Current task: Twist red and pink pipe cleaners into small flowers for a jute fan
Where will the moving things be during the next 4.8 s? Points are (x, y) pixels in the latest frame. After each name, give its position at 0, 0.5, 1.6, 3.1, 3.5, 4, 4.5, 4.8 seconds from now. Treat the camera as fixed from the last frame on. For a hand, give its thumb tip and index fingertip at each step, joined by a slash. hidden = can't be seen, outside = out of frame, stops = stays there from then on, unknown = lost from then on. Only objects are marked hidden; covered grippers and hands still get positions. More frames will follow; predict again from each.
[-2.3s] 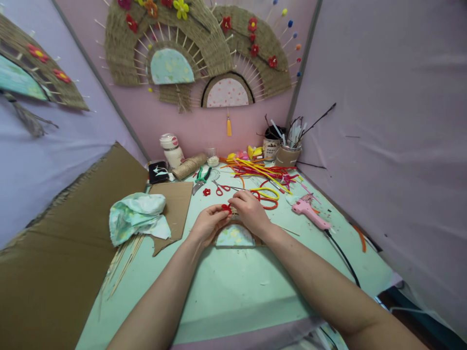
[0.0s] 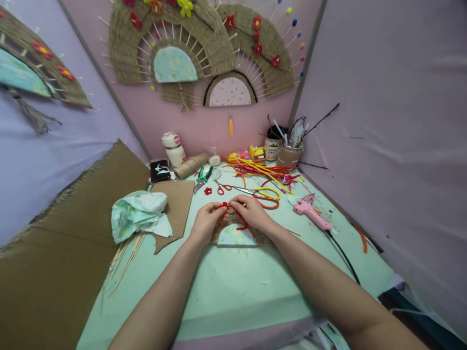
left hand: (229, 207)/(226, 206) (230, 206)/(227, 207) (228, 205)/(226, 205) (224, 203)/(220, 203) (227, 204)/(224, 204) (221, 201)/(217, 202) stops
right hand: (232, 203)/(229, 207) (231, 205)/(231, 208) (230, 202)/(232, 204) (225, 213)/(219, 202) (228, 210)/(220, 204) (222, 214)/(217, 198) (223, 214)/(218, 200) (223, 215)/(218, 202)

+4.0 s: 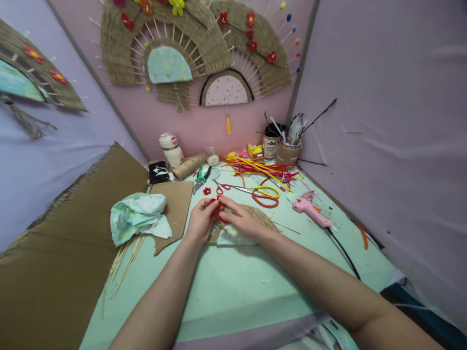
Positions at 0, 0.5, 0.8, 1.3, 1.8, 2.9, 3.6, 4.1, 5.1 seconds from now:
red pipe cleaner: (218, 209) (219, 210) (219, 210) (223, 212) (226, 211) (226, 212) (219, 219) (221, 209) (224, 216)
left hand: (219, 201)/(216, 202) (221, 203)/(217, 205) (221, 203)/(217, 206) (227, 207)/(223, 209) (232, 209)/(227, 212) (228, 208)/(229, 209) (226, 212)/(223, 217) (225, 204)/(223, 207) (228, 214)/(226, 218)
right hand: (220, 214)/(215, 198) (222, 214)/(216, 200) (221, 215)/(216, 203) (230, 201)/(228, 202) (229, 207)/(230, 209) (231, 207)/(231, 210) (227, 212)/(223, 215) (229, 205)/(228, 207) (227, 215)/(229, 217)

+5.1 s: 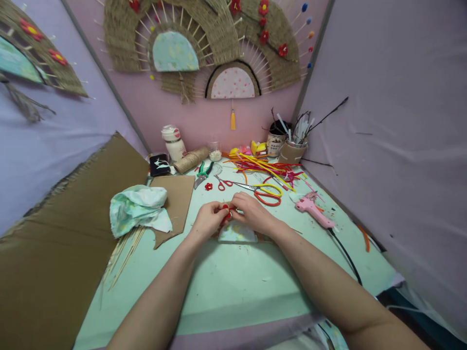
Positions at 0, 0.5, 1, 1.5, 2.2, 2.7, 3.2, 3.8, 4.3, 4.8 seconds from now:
red pipe cleaner: (226, 212) (225, 207) (228, 204) (232, 203) (227, 202) (223, 202) (223, 201) (226, 203) stops
left hand: (230, 210)/(228, 214) (229, 200)/(228, 203) (229, 204)/(231, 207) (232, 200)/(229, 200) (228, 199)/(224, 199) (227, 200)/(226, 199) (225, 199)/(223, 199) (229, 200)/(228, 200) stops
right hand: (230, 211)/(231, 214) (235, 199)/(232, 201) (233, 202)/(234, 207) (237, 196)/(237, 201) (230, 206)/(228, 210) (232, 204)/(230, 207) (234, 199)/(233, 195) (231, 203)/(234, 210) (232, 201)/(233, 208) (233, 200)/(231, 202)

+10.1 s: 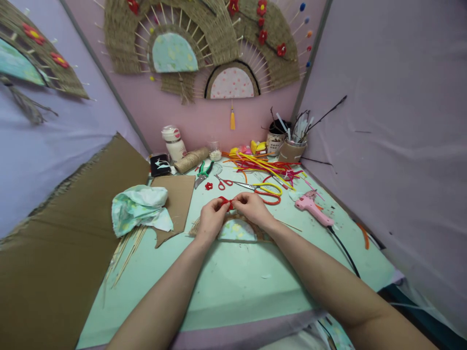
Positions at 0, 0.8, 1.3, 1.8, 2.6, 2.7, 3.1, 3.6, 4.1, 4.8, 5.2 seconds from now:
left hand: (229, 203)/(229, 206) (232, 200)/(231, 200) (237, 208)/(237, 208) (235, 205)/(230, 204) (237, 211)/(231, 204) (237, 211)/(233, 203) (226, 199)/(226, 197) (228, 199)/(227, 201) (228, 200)/(228, 202) (231, 202)/(230, 201) (231, 203)/(229, 203)

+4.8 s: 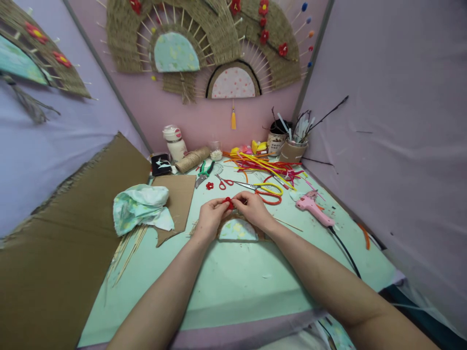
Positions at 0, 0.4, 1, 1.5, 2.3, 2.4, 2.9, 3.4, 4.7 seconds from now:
right hand: (233, 200)/(232, 204) (233, 202)/(233, 206) (236, 192)/(235, 201) (233, 198)/(236, 206) (232, 199)/(232, 192) (230, 203)/(231, 189) (229, 201)/(229, 201) (230, 201)/(229, 196) (233, 200)/(229, 202)

